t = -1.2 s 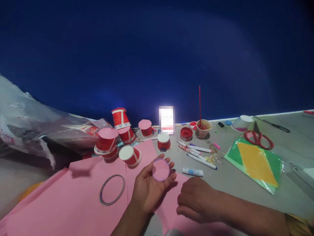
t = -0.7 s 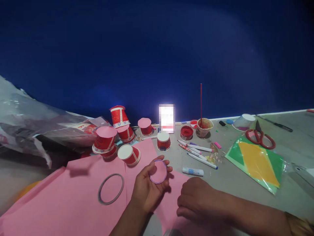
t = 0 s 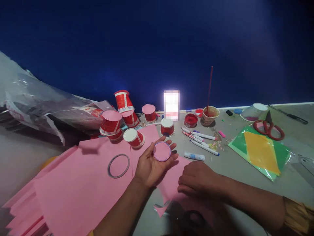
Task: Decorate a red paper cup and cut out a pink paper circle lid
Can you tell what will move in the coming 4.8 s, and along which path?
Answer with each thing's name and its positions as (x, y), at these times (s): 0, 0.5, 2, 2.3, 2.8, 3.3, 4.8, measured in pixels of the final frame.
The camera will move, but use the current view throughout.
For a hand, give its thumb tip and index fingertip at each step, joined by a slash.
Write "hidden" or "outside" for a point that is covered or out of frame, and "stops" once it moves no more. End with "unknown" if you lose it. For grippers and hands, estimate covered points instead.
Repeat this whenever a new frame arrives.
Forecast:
pink paper circle with purple rim: (162, 151) (161, 153) (167, 151) (168, 154) (170, 151) (170, 149) (172, 149)
white and blue glue tube: (194, 156) (194, 156) (173, 152) (172, 152) (173, 152) (173, 151) (178, 150)
left hand: (156, 141)/(163, 137) (156, 142)/(164, 141) (155, 141)/(168, 144) (161, 143)/(172, 144) (170, 150)/(173, 146) (165, 149)/(172, 150) (165, 152)/(168, 142)
right hand: (177, 189)/(184, 187) (178, 182)/(185, 182) (171, 154)/(178, 154) (170, 154)/(177, 155) (172, 152)/(179, 154) (172, 153)/(178, 154) (174, 151)/(180, 151)

